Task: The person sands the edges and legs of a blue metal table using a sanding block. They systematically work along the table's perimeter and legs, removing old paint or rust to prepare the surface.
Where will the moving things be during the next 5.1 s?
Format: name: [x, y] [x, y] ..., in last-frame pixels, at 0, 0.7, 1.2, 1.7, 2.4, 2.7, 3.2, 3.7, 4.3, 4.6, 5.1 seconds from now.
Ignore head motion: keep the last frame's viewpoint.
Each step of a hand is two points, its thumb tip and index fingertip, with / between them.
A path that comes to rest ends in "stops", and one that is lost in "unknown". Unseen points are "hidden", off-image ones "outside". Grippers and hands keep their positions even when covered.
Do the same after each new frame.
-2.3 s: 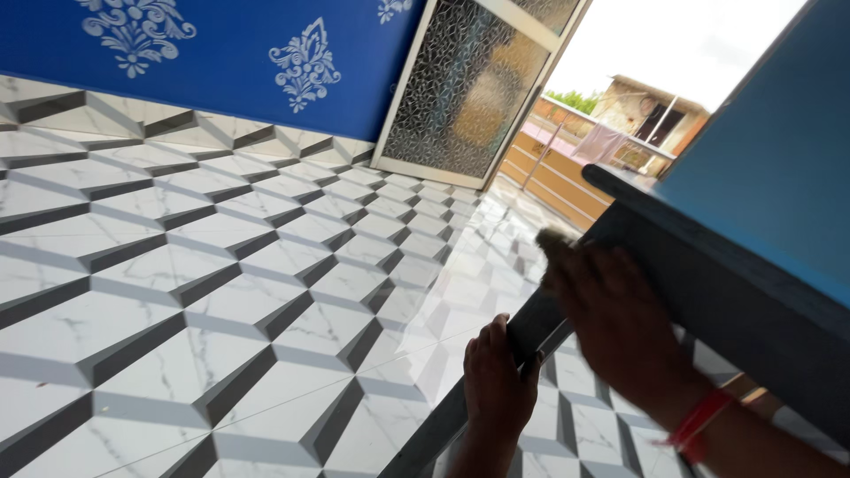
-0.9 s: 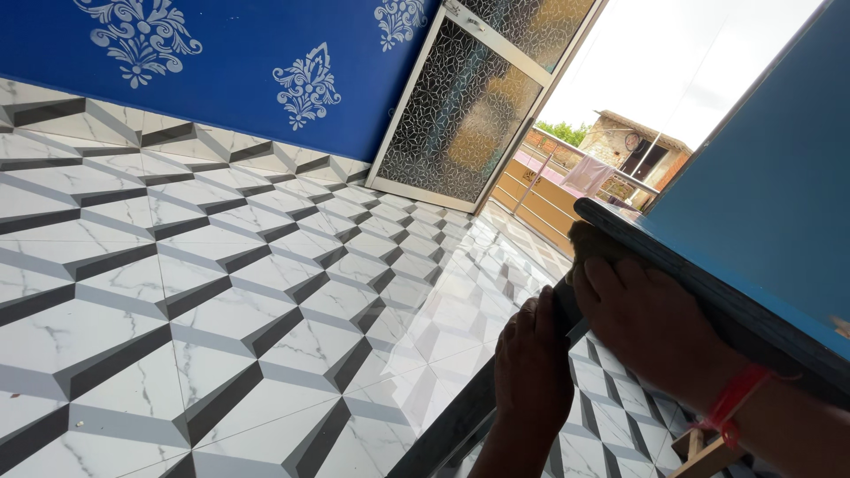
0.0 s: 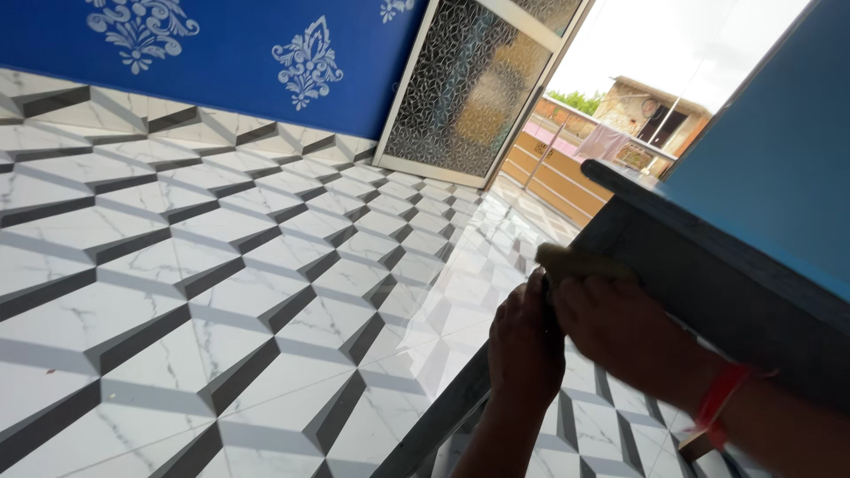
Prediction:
yellow-green sanding block: [574, 262] [512, 320] [462, 358] [420, 408] [411, 427] [406, 436] [490, 339] [648, 177] [560, 280] [483, 364] [422, 440]
left hand: [556, 315]/[535, 271] [510, 347]/[486, 323] [452, 399]/[437, 379] [388, 429]/[388, 421] [391, 424]/[391, 429] [383, 406]/[386, 413] [452, 320]/[473, 336] [629, 229]/[622, 203] [526, 289]/[540, 304] [456, 370]/[463, 369] [406, 453]/[412, 453]
right hand: [579, 310]/[560, 284] [522, 363]/[507, 341] [466, 398]/[464, 385] [425, 443]/[428, 439] outside [404, 474]/[402, 468] [509, 388]/[505, 373] [653, 248]/[646, 214] [565, 333]/[553, 302] [488, 404]/[483, 386] outside/[420, 460]

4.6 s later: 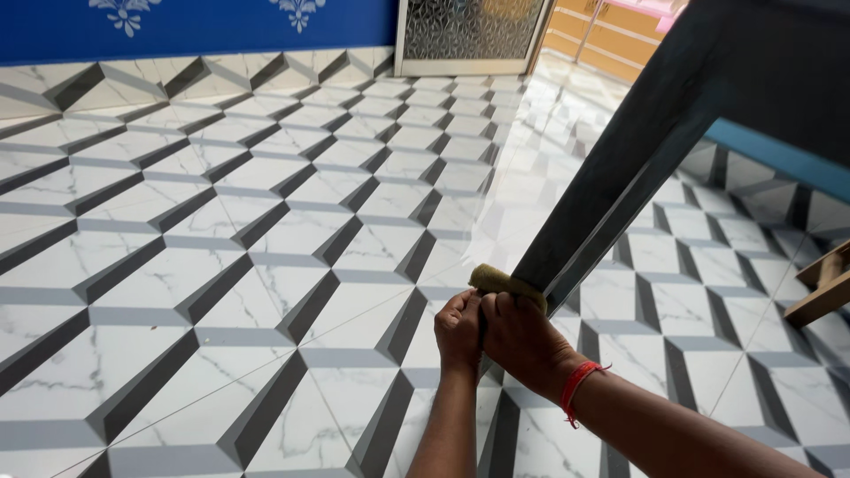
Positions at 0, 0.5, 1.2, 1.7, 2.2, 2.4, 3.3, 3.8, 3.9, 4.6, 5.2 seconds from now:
yellow-green sanding block: [502, 283] [458, 359] [457, 376] [500, 307] [613, 141] [721, 40] outside outside outside outside outside
left hand: [476, 292]/[485, 289] [442, 374]/[449, 372] [431, 371]/[448, 378] [469, 303]/[484, 311] [590, 165]/[588, 139] [698, 103]/[683, 56] [788, 114]/[764, 33] [793, 144]/[747, 46] [764, 144]/[740, 47] [791, 151]/[783, 59] outside
right hand: [512, 324]/[504, 307] [466, 396]/[458, 378] [467, 409]/[462, 391] [521, 353]/[507, 330] [642, 222]/[616, 185] [729, 157]/[718, 121] outside outside outside outside outside

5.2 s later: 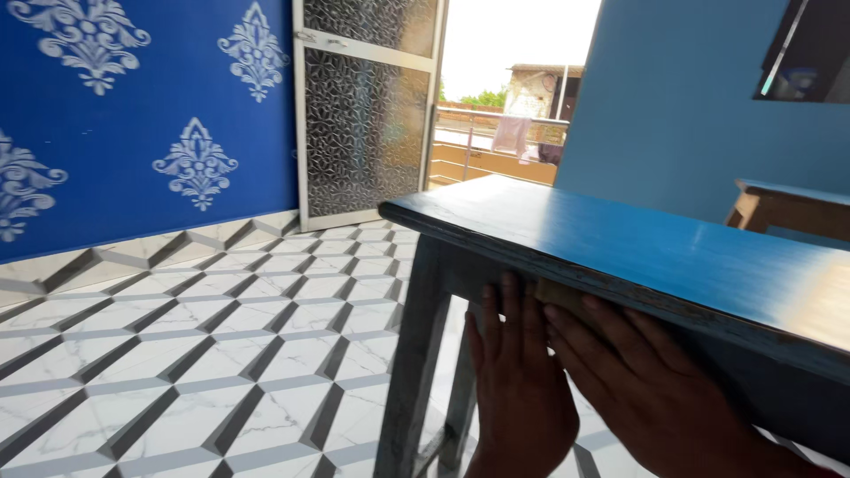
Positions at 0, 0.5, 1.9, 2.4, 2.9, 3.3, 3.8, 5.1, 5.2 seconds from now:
yellow-green sanding block: [560, 297] [701, 341] [540, 299] [417, 261] [391, 248] [426, 252] [584, 300] [482, 346] [460, 331]
left hand: [547, 351]/[528, 290] [646, 390]/[660, 329] [472, 337]/[424, 278] [425, 330]/[386, 284] [448, 320]/[394, 278] [458, 324]/[411, 283] [433, 343]/[408, 272] [426, 272]/[403, 241] [432, 247]/[430, 230]
right hand: [579, 389]/[552, 327] [720, 430]/[678, 368] [583, 398]/[534, 340] [446, 329]/[414, 291] [425, 332]/[391, 279] [451, 320]/[424, 272] [573, 397]/[561, 323] [504, 337]/[492, 316] [483, 313]/[473, 297]

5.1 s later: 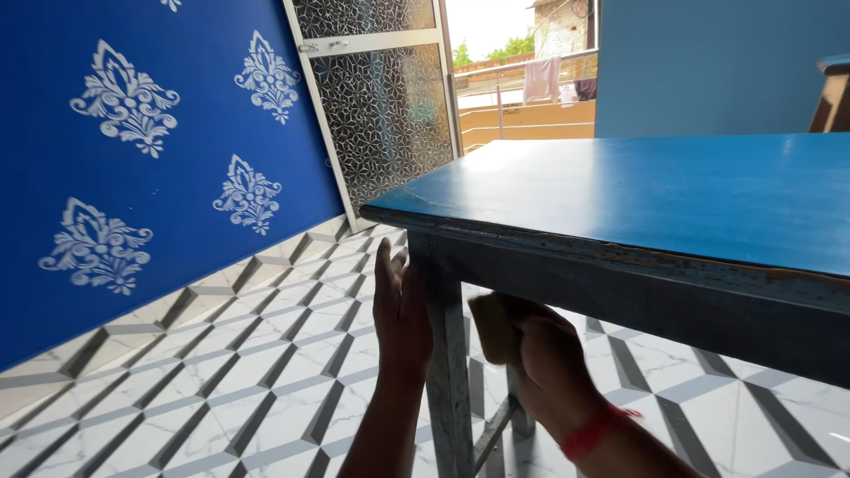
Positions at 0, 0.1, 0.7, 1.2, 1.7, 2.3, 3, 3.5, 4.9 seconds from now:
yellow-green sanding block: [494, 327] [468, 315] [447, 286] [454, 296] [460, 325] [461, 313] [460, 386] [457, 444] [466, 457]
left hand: [410, 267]/[387, 239] [411, 240]/[412, 222] [427, 228]/[441, 247] [401, 234]/[442, 236] [402, 241]/[442, 239] [405, 250]/[438, 248] [411, 339]/[450, 348] [412, 407]/[444, 413] [421, 435]/[453, 450]
right hand: [514, 314]/[500, 294] [488, 293]/[476, 279] [437, 295]/[466, 258] [450, 319]/[474, 283] [455, 345]/[479, 311] [454, 324]/[475, 287] [450, 397]/[465, 366] [444, 455]/[472, 427] [460, 455]/[451, 448]

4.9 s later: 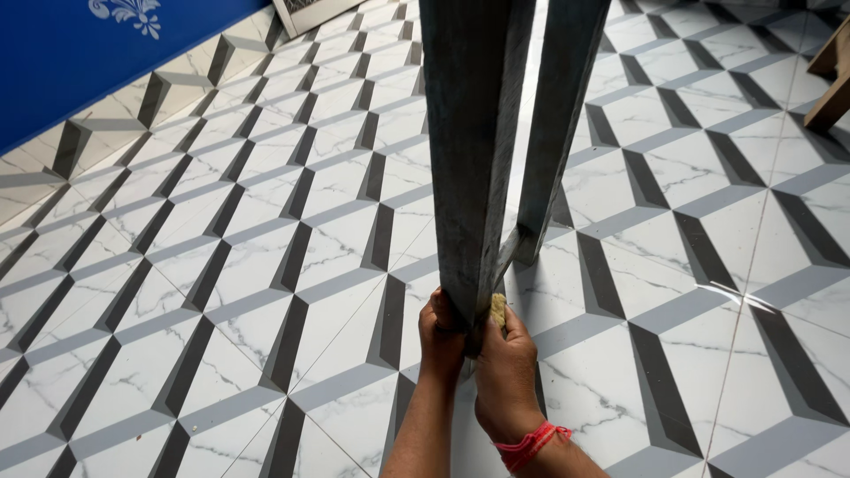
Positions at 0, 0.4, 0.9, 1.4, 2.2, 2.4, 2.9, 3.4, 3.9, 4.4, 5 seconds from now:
yellow-green sanding block: [495, 313] [495, 234] outside outside [498, 248] [492, 284] [497, 154] [488, 225] [475, 242] [515, 147] [536, 6]
left hand: [433, 292]/[472, 302] [426, 233]/[440, 193] [409, 6]/outside [370, 19]/outside [423, 211]/[448, 212] [429, 247]/[449, 243] [414, 184]/[454, 199] [406, 222]/[432, 224] [423, 252]/[437, 247] [434, 193]/[409, 146] [453, 81]/[381, 3]
right hand: [490, 312]/[473, 303] [497, 215]/[473, 206] outside outside [474, 272]/[504, 233] [475, 306]/[503, 270] [483, 158]/[467, 144] [473, 255]/[476, 221] [469, 239]/[460, 237] [488, 174]/[510, 133] [516, 3]/[480, 20]

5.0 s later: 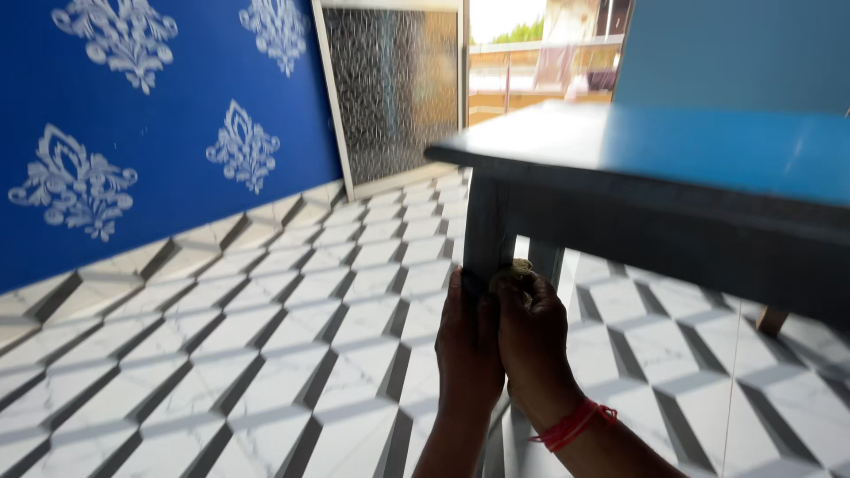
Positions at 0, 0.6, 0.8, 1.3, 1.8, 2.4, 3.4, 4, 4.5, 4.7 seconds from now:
yellow-green sanding block: [513, 279] [495, 365] [493, 415] outside [493, 465] [501, 385] hidden [521, 290] [525, 282] [524, 317]
left hand: [484, 301]/[461, 269] [464, 376]/[462, 363] [458, 420]/[462, 415] [494, 419]/[472, 407] [491, 417]/[471, 412] [482, 415]/[472, 405] [516, 275]/[483, 256] [519, 254]/[483, 249] [521, 255]/[486, 257] [526, 260]/[489, 259]
right hand: [505, 279]/[494, 278] [485, 376]/[500, 357] [485, 425]/[500, 405] outside [480, 453]/[477, 469] [498, 389]/[488, 385] [530, 257]/[518, 266] [531, 269]/[517, 268] [534, 288]/[515, 280] [527, 324]/[504, 320]

